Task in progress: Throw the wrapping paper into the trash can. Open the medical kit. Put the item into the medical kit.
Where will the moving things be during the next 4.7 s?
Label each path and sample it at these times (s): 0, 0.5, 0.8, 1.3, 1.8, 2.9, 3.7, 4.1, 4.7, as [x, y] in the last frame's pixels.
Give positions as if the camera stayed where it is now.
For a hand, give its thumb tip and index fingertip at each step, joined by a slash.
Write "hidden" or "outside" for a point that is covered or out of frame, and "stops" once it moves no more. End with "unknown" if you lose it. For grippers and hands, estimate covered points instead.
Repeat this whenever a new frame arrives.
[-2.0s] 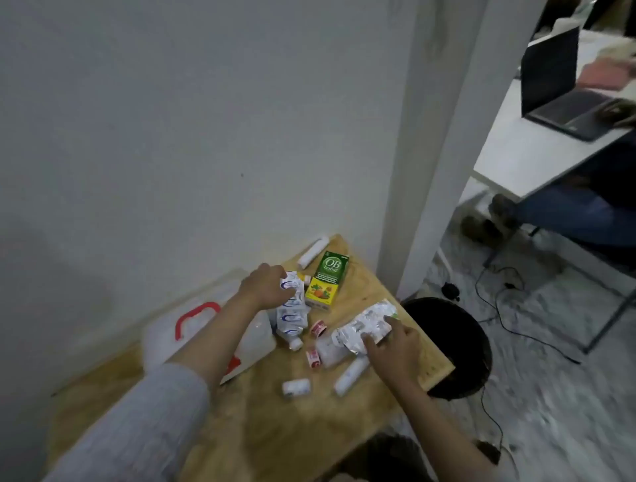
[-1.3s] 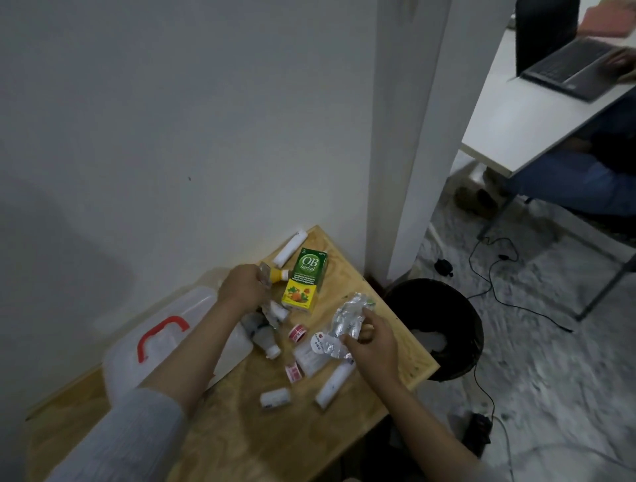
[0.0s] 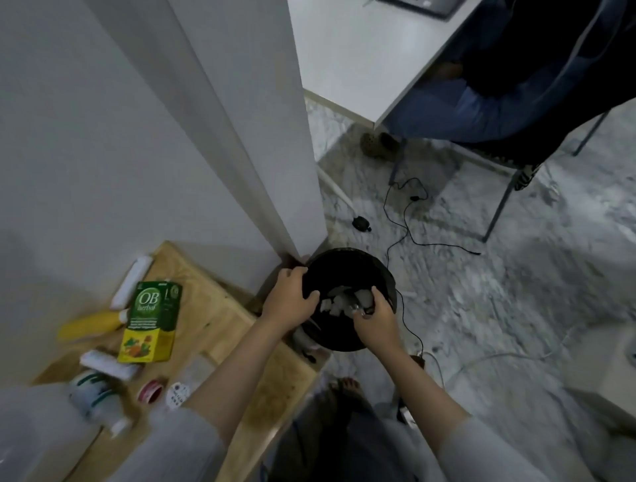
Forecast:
crumpled silver wrapper: [354, 309] [285, 386] hidden hidden hidden hidden hidden hidden hidden
white medical kit with red handle: [35, 437] [35, 437] [35, 437] [35, 437] [35, 437] [12, 440] [2, 440] stops
green and yellow medicine box: [150, 321] [150, 321] [150, 321] [150, 321] [150, 321] [150, 321] [150, 321] [143, 316] [50, 392]
left hand: [318, 287]/[305, 265] [115, 419]/[95, 389] outside outside outside outside outside outside outside
right hand: [354, 310]/[374, 286] [185, 387]/[176, 358] outside outside outside outside [91, 403]/[76, 390] [105, 375]/[130, 348] [48, 430]/[45, 401]

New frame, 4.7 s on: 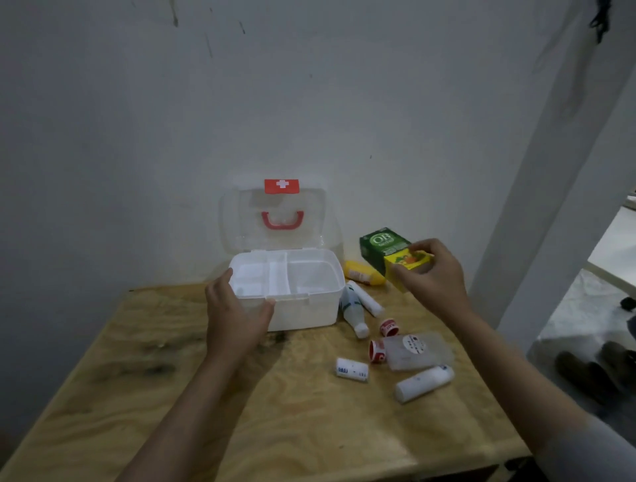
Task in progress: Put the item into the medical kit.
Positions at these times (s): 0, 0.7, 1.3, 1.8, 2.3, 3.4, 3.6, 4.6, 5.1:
green and yellow medicine box: [395, 255] [305, 272] [298, 281] stops
clear flat bottle with round label: [415, 351] [415, 351] [415, 351] [415, 351] [415, 351] [409, 277] [348, 262] [307, 278] [315, 283]
left hand: [273, 297]/[230, 267] [273, 288]/[242, 261] [273, 288]/[243, 260] [275, 289]/[244, 262] stops
right hand: [395, 265]/[409, 250] [309, 268]/[305, 258] [303, 290]/[303, 277] [306, 277]/[300, 260] [434, 344]/[424, 328] [439, 293]/[431, 272] [369, 271]/[367, 249] [302, 282]/[291, 264] [354, 271]/[351, 263]

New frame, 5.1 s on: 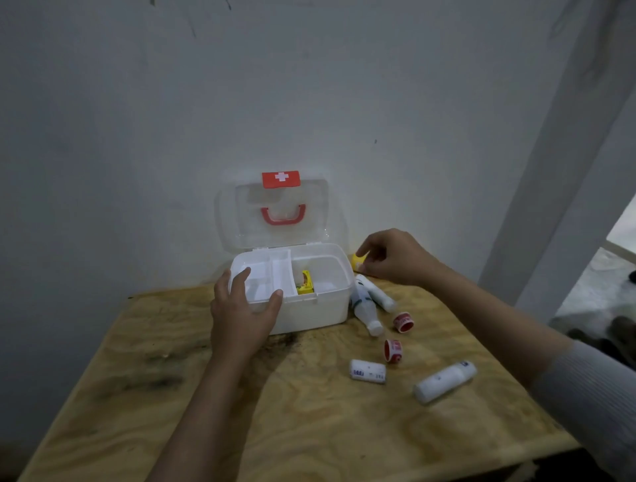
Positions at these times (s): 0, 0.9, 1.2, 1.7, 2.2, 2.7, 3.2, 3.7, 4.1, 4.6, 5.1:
small white bottle with green label: [365, 307] [377, 298] [383, 251] [319, 277] [311, 279] stops
yellow bottle with white cap: [358, 262] [358, 262] [358, 262] [365, 264] [369, 265] [373, 266] [370, 257] [349, 257] [336, 279] stops
right hand: [363, 267]/[359, 258] [379, 283]/[383, 279] [398, 242]/[398, 231] [320, 267]/[316, 254] [328, 272]/[325, 260] [399, 275]/[396, 266] [394, 263]/[395, 258] [371, 244]/[368, 232] [337, 269]/[334, 260] [372, 260]/[373, 256] [382, 302]/[380, 291]

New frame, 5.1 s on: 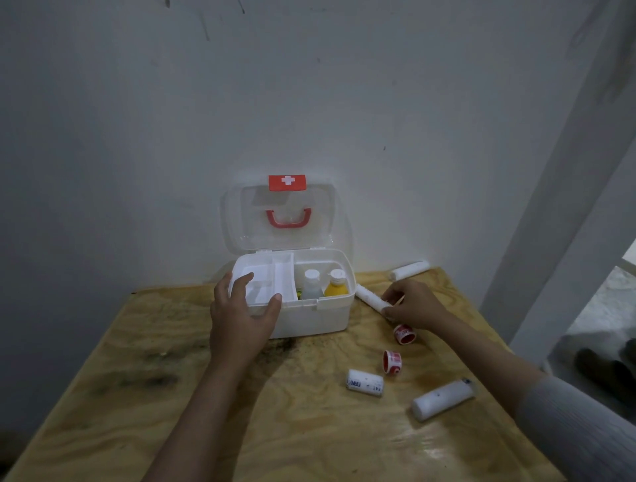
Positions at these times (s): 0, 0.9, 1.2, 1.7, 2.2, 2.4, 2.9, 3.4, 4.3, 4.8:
thin white gauze roll: [374, 300] [411, 284] [406, 283] [402, 282] [343, 261] [334, 272] [338, 263] stops
thin white gauze roll: [409, 269] [412, 269] [406, 271] [406, 270] [333, 255] [327, 269] stops
large white bandage roll: [443, 399] [443, 399] [443, 399] [443, 399] [443, 399] [443, 399] [443, 399] [439, 400] [279, 282] [279, 287]
right hand: [385, 312]/[383, 300] [424, 286]/[420, 280] [418, 287]/[414, 281] [416, 288]/[415, 282] [359, 252]/[345, 251] [341, 264]/[331, 261] [386, 294]/[380, 278] [457, 397]/[443, 392] [284, 272]/[286, 274] [289, 274]/[291, 272]

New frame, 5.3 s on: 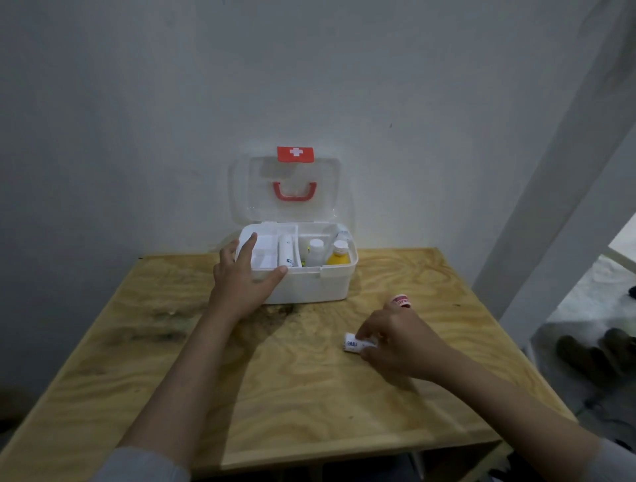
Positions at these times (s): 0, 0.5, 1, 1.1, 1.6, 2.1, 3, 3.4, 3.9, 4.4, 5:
short white bandage roll: [360, 344] [280, 246] [261, 259] stops
red and white tape roll: [400, 301] hidden hidden hidden [402, 306] [406, 308] [410, 318] [407, 326] [407, 325] [386, 278] [264, 233]
red and white tape roll: [388, 329] [388, 329] [388, 329] [388, 329] [388, 329] [388, 329] [388, 329] [387, 329] [390, 329] [368, 279] [248, 238]
left hand: [284, 265]/[253, 232] [260, 260]/[239, 235] [255, 262]/[241, 240] [257, 262]/[242, 239] [254, 263]/[245, 238] [251, 264]/[245, 238] [253, 264]/[246, 238] [252, 262]/[246, 237] [252, 263]/[245, 238] [253, 262]/[246, 237] [256, 261]/[241, 231]
right hand: [360, 348]/[357, 338] [288, 244]/[281, 238] [277, 246]/[269, 239] [299, 242]/[292, 235] [405, 314]/[396, 301] [404, 317]/[393, 299] [402, 330]/[394, 314] [387, 337]/[390, 325] [392, 339]/[392, 322] [374, 293]/[371, 282] [254, 242]/[253, 235]

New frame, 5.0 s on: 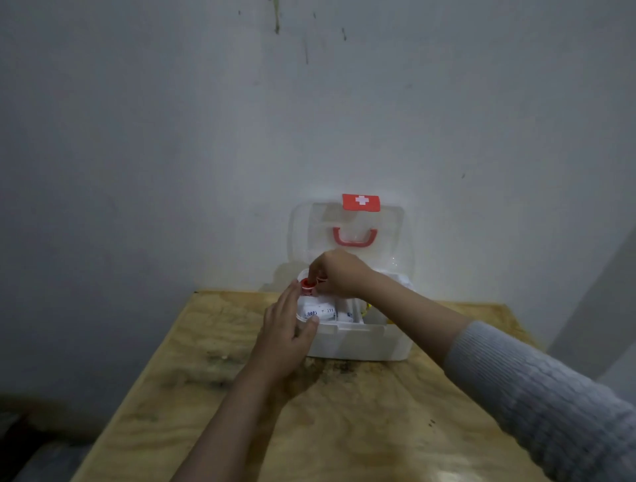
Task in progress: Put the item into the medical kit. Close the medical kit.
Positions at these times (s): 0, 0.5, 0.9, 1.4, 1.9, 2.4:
left hand: [314, 312]/[299, 277] [315, 312]/[300, 278] [316, 313]/[300, 279] [318, 324]/[292, 277] [315, 313]/[303, 286] [317, 298]/[306, 276]
right hand: [312, 289]/[310, 281] [355, 226]/[351, 194] [355, 232]/[348, 212] [357, 330]/[353, 301] [359, 330]/[358, 299] [360, 313]/[356, 285]

